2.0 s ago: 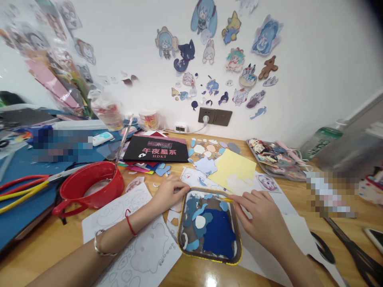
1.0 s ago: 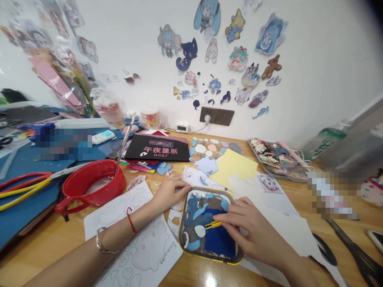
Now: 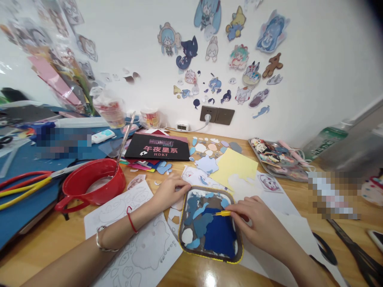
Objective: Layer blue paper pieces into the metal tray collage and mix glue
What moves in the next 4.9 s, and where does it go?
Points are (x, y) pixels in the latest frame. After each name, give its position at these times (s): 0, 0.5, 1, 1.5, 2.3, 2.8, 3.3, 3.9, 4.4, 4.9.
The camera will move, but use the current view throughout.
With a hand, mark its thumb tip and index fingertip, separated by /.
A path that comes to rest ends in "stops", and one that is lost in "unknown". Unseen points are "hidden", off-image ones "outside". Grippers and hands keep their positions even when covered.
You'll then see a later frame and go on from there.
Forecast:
yellow tweezers: (224, 213) (231, 211) (223, 212) (216, 232) (204, 228) (206, 227) (209, 220) (207, 225) (211, 220) (207, 224)
round white paper piece: (188, 235) (188, 235) (188, 235) (188, 235) (188, 235) (189, 234) (193, 226) (191, 230) (197, 221) (194, 229)
teal-blue paper piece: (202, 223) (206, 219) (218, 220) (220, 214) hidden hidden hidden hidden hidden hidden
large dark blue paper piece: (220, 234) (220, 234) (216, 230) (214, 226) (212, 235) stops
right hand: (235, 211)/(226, 212) (241, 209)/(233, 210) (235, 213)/(224, 209) (227, 226)/(216, 231) (213, 225)/(203, 228) (216, 224)/(209, 228) (219, 220)/(212, 223) (216, 222)/(209, 226) (220, 217)/(211, 220) (217, 223)/(209, 227)

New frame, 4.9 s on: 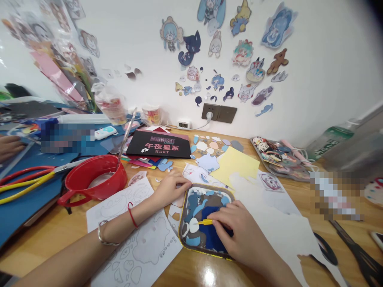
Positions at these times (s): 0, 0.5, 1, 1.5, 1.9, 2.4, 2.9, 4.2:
left hand: (192, 183)/(192, 188) (192, 183)/(192, 187) (192, 183)/(192, 187) (192, 197)/(193, 199) (193, 218)/(196, 218) (187, 215)/(194, 220) (186, 211)/(191, 222) (186, 215)/(191, 222)
right hand: (217, 221)/(209, 224) (218, 221)/(206, 213) (217, 218)/(204, 214) (215, 217)/(206, 215) (218, 215)/(207, 214) (223, 217)/(215, 221) (216, 220)/(206, 220) (215, 220)/(208, 220)

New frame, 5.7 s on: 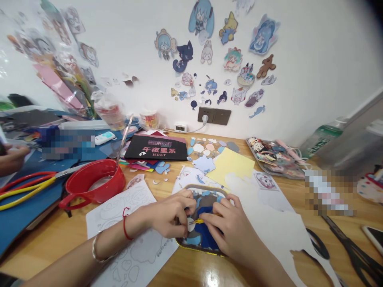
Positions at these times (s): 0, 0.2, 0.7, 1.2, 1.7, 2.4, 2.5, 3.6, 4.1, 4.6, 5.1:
yellow tweezers: (199, 221) (201, 221) (201, 221) (200, 220) (200, 220) (200, 221) (200, 221) (206, 223) (232, 196) (228, 196) (233, 190)
left hand: (189, 233)/(184, 239) (185, 226)/(173, 228) (182, 227)/(176, 228) (177, 225)/(177, 228) (185, 232)/(185, 235) (182, 220)/(190, 235) (181, 220)/(188, 237) (180, 218)/(189, 235) (177, 220)/(187, 238) (179, 207)/(190, 218) (179, 201)/(188, 208)
right hand: (210, 219)/(204, 223) (209, 219)/(204, 222) (208, 217)/(203, 220) (208, 218)/(203, 221) (208, 217)/(202, 220) (209, 218)/(205, 222) (209, 218)/(205, 221) (214, 219)/(207, 223) (240, 195)/(234, 195) (239, 196)/(231, 195) (241, 191)/(236, 189)

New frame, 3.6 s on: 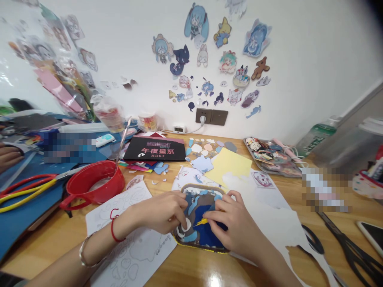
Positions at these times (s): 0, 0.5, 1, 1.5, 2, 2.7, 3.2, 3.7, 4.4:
yellow tweezers: (203, 221) (229, 194) (225, 195) (230, 188) (199, 213) (201, 216) (202, 215) (206, 215) (208, 215)
left hand: (178, 217)/(187, 233) (175, 219)/(185, 236) (177, 206)/(188, 217) (177, 200)/(186, 207) (180, 208)/(191, 220) (180, 207)/(191, 214) (181, 211)/(194, 221) (181, 215)/(199, 222) (180, 217)/(197, 228)
right hand: (211, 217)/(204, 221) (237, 193)/(231, 193) (236, 194)/(228, 194) (237, 189)/(233, 187) (210, 213)/(200, 211) (212, 215)/(205, 216) (212, 214)/(205, 213) (215, 215)/(209, 214) (216, 214)/(210, 215)

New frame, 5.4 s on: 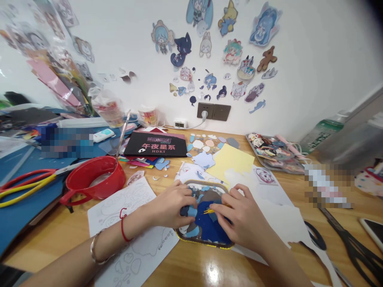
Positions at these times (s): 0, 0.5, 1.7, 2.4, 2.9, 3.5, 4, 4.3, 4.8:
yellow tweezers: (209, 211) (206, 211) (231, 197) (233, 189) (222, 193) (206, 224) (206, 226) (205, 228) (198, 237)
teal-blue paper piece: (213, 216) (213, 216) (213, 216) (215, 191) (208, 193) hidden hidden hidden hidden
large dark blue paper piece: (210, 225) (210, 225) (211, 224) (211, 222) (210, 223) (204, 218) (202, 218) (207, 223) (207, 223)
left hand: (195, 219)/(195, 211) (189, 208)/(197, 208) (200, 221)/(207, 202) (200, 222)/(207, 203) (201, 221)/(207, 202) (185, 212)/(188, 211) (182, 239)/(183, 237) (185, 227)/(186, 228) (184, 220)/(185, 223)
right hand: (219, 210)/(213, 211) (216, 211)/(209, 210) (240, 196)/(232, 196) (229, 191)/(228, 195) (226, 196)/(226, 200) (207, 224)/(199, 222) (208, 226)/(197, 224) (203, 229)/(194, 227) (198, 231)/(195, 237)

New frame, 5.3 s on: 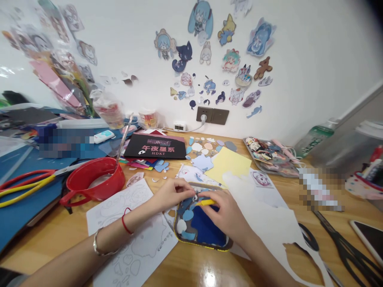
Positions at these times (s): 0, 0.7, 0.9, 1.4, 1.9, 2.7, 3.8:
yellow tweezers: (206, 203) (205, 189) (207, 185) (255, 204) hidden hidden hidden
red plastic cup with handle: (95, 181) (95, 181) (95, 181) (95, 181) (127, 171) (177, 156) (192, 163)
long metal spoon: (123, 142) (123, 142) (123, 142) (123, 142) (123, 142) (220, 178) (240, 160)
left hand: (195, 193)/(194, 194) (192, 187)/(193, 191) (189, 183)/(190, 187) (159, 206)/(165, 189) unknown
right hand: (202, 204)/(197, 199) (202, 194)/(208, 196) (204, 188)/(211, 191) (255, 203)/(251, 207) (179, 165)/(180, 156) (208, 171)/(197, 166) (224, 160)/(217, 161)

